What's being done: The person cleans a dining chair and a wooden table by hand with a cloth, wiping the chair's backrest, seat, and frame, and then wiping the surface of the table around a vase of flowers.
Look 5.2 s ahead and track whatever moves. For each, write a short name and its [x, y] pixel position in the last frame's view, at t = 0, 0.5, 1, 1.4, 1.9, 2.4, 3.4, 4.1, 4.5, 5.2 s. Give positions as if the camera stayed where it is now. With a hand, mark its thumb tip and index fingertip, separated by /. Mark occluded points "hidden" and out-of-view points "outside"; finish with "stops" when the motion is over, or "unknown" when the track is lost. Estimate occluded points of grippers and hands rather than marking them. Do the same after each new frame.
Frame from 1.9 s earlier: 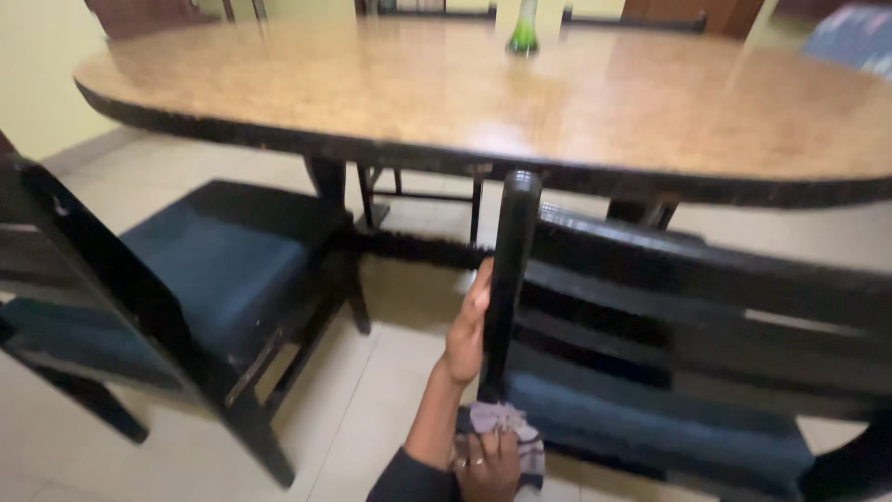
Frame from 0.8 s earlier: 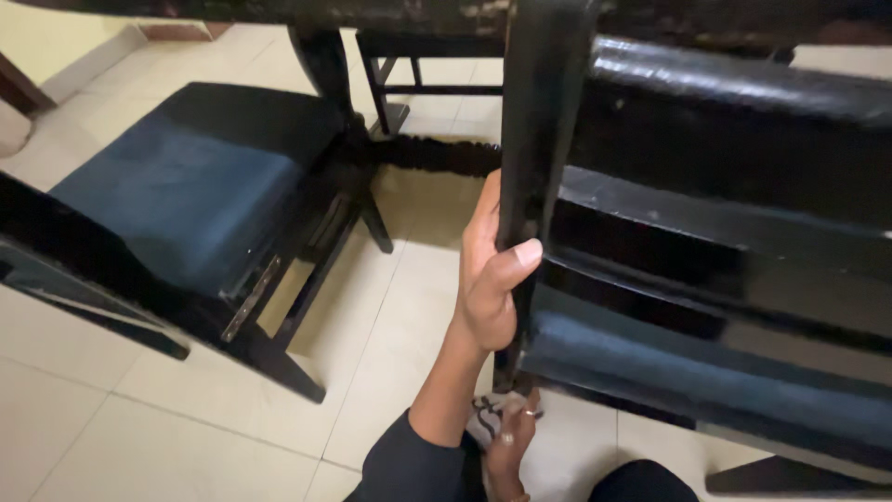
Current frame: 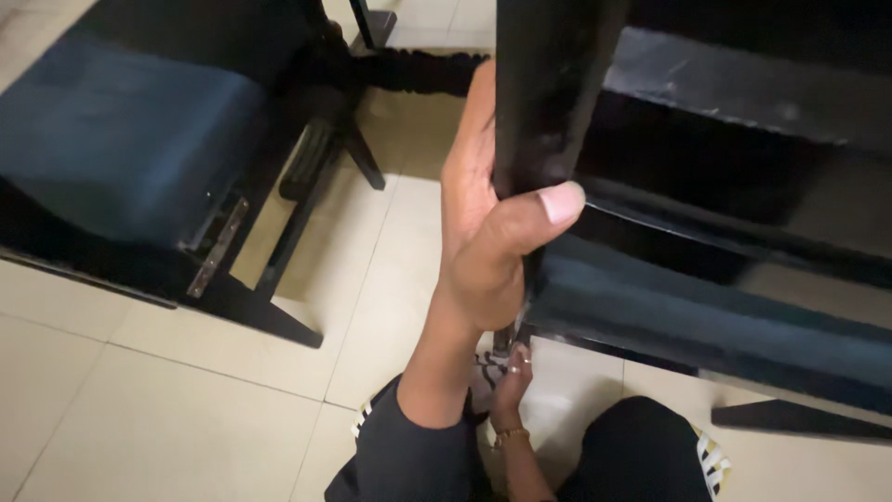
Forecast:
grey and lilac checked cloth: [488, 374] [481, 383] [497, 375] [496, 368] [495, 377] [491, 372] [496, 378] [492, 381] [494, 377] [583, 372]
left hand: [557, 216]/[562, 85] [545, 217]/[548, 84] [545, 216]/[548, 89] [545, 222]/[554, 71] [555, 220]/[565, 80] [549, 218]/[563, 76] [548, 216]/[565, 70] stops
right hand: [519, 346]/[510, 341] [516, 339]/[506, 333] [536, 319]/[525, 318] [535, 342]/[526, 334] [532, 325]/[521, 326] [529, 339]/[525, 327] [532, 337]/[521, 335] [518, 350]/[519, 332] [517, 346]/[517, 331] [587, 385]/[629, 375]

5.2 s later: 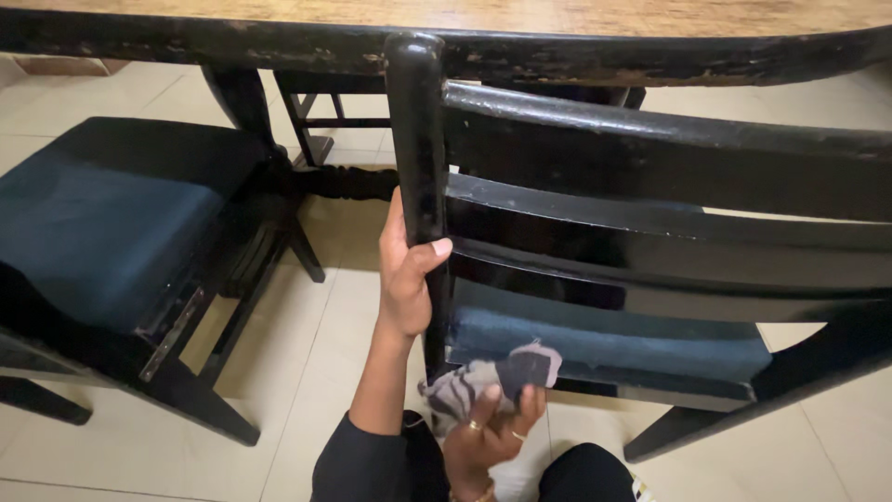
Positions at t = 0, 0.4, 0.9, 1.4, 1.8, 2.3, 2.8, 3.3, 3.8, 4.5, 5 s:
grey and lilac checked cloth: [491, 382] [499, 353] [534, 351] [541, 359] [660, 398] [633, 437] [633, 413] [614, 417] [625, 426] [615, 441] [485, 437]
left hand: [439, 247]/[441, 180] [438, 245]/[440, 178] [450, 247]/[444, 185] [459, 241]/[442, 193] [449, 244]/[431, 202] [444, 245]/[431, 209] [453, 245]/[440, 205] [443, 251]/[434, 214] [435, 253]/[426, 218] [433, 257]/[427, 227] [451, 249]/[425, 203]
right hand: [495, 391]/[522, 380] [491, 350]/[514, 332] [520, 355]/[544, 340] [536, 362]/[545, 356] [693, 384]/[732, 399] [688, 436]/[702, 455] [644, 405]/[655, 395] [620, 380]/[648, 380] [629, 364]/[645, 359] [632, 362]/[640, 353] [510, 389]/[506, 372]

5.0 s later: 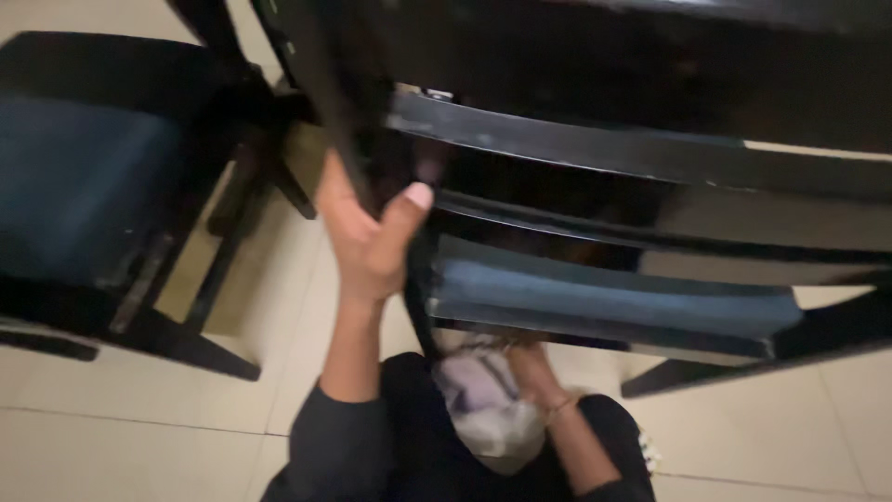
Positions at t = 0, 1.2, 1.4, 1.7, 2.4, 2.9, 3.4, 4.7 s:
grey and lilac checked cloth: [477, 379] [468, 336] [556, 357] [566, 362] [564, 354] [560, 332] [565, 302] [564, 304]
black wooden chair with blue seat: [620, 244] [620, 244] [620, 244] [627, 246] [618, 233] [618, 207] [617, 179] [645, 160]
left hand: [416, 195]/[384, 134] [417, 192]/[377, 94] [424, 200]/[372, 109] [436, 236]/[420, 216] [424, 233]/[414, 214] [429, 205]/[419, 186] [446, 173]/[433, 151] [460, 164]/[450, 133]
right hand: [504, 333]/[501, 314] [477, 340]/[502, 341] [615, 340]/[642, 361] [637, 320]/[626, 305] [634, 309]/[620, 301] [632, 285]/[613, 282] [635, 256]/[621, 252] [645, 266]/[637, 274]

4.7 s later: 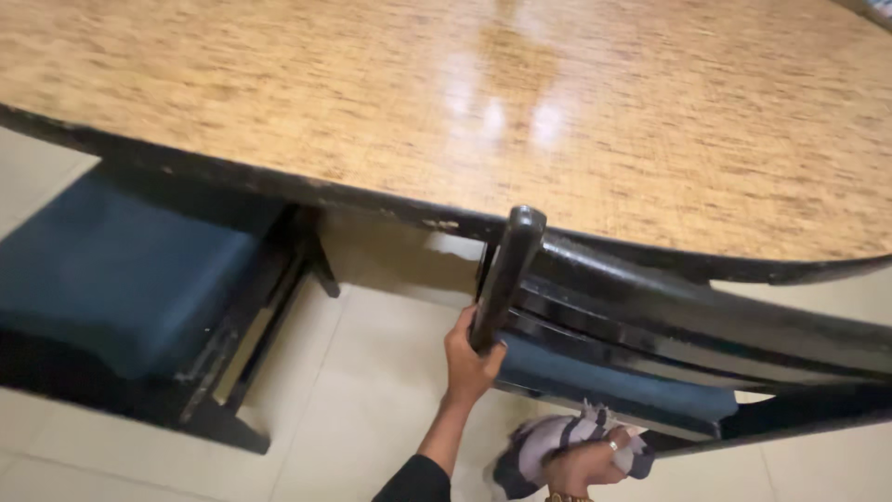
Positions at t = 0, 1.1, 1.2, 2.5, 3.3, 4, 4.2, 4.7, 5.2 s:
grey and lilac checked cloth: [564, 446] [599, 383] [637, 386] [486, 153] [461, 123] [429, 133] [498, 137] [420, 132] [336, 105]
black wooden chair with blue seat: [634, 351] outside stops
left hand: [499, 341]/[492, 313] [603, 282]/[518, 220] [582, 306]/[508, 245] [412, 66]/[424, 16] outside [346, 123]/[345, 84] [326, 134]/[331, 70] [314, 160]/[330, 76] [297, 135]/[303, 56]
right hand: [630, 429]/[623, 427] [627, 300]/[616, 248] [674, 305]/[669, 254] [488, 121]/[493, 77] [473, 96]/[448, 63] [414, 107]/[455, 84] [498, 103]/[535, 91] [441, 111]/[455, 67] [324, 108]/[350, 74]

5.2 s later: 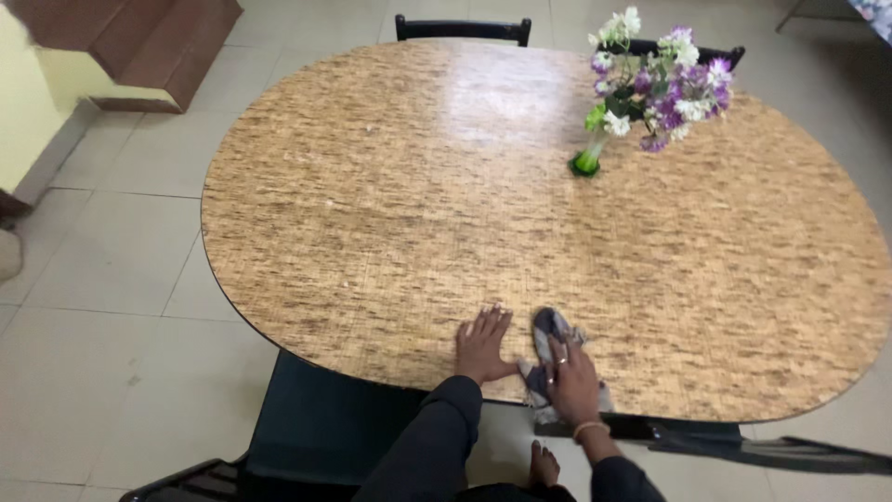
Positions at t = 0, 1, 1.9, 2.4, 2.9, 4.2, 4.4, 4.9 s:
grey and lilac checked cloth: [555, 363] [521, 396] [513, 355] [470, 350] [438, 371] outside outside outside
left hand: [520, 365]/[510, 309] [466, 398]/[459, 361] [419, 367]/[400, 321] [412, 373]/[398, 305] [378, 368]/[380, 329] outside stops
right hand: [547, 363]/[555, 339] [525, 400]/[538, 375] [508, 350]/[524, 323] [465, 341]/[486, 321] [436, 369]/[448, 348] outside/[406, 494] outside/[413, 491] outside

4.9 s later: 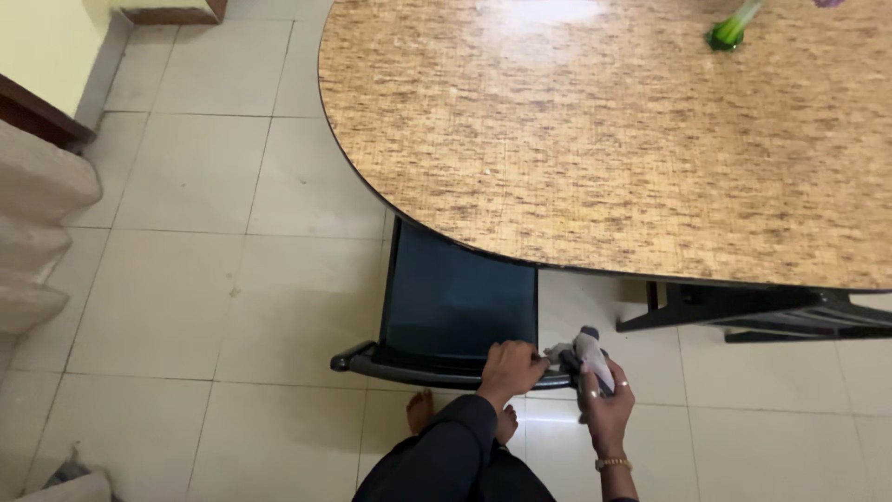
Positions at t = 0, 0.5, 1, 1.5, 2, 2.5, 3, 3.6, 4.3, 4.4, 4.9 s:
grey and lilac checked cloth: [585, 360] [553, 371] [538, 349] [513, 363] [499, 367] [625, 349] [518, 353] [449, 362] [419, 360] [441, 361] [367, 355]
left hand: [548, 359]/[535, 359] [508, 351]/[505, 350] [413, 351]/[399, 353] [413, 351]/[403, 353] [413, 351]/[404, 350] [414, 350]/[402, 348] [415, 350]/[403, 350] [416, 349]/[402, 348] [403, 338]/[397, 344] [399, 338]/[395, 345] [347, 320]/[349, 327]
right hand: [584, 366]/[592, 361] [510, 383]/[523, 356] [523, 370]/[535, 352] [502, 372]/[513, 351] [480, 376]/[488, 357] [612, 348]/[630, 349] [519, 360]/[534, 347] [439, 380]/[444, 349] [420, 384]/[420, 343] [437, 381]/[443, 345] [371, 390]/[352, 355]

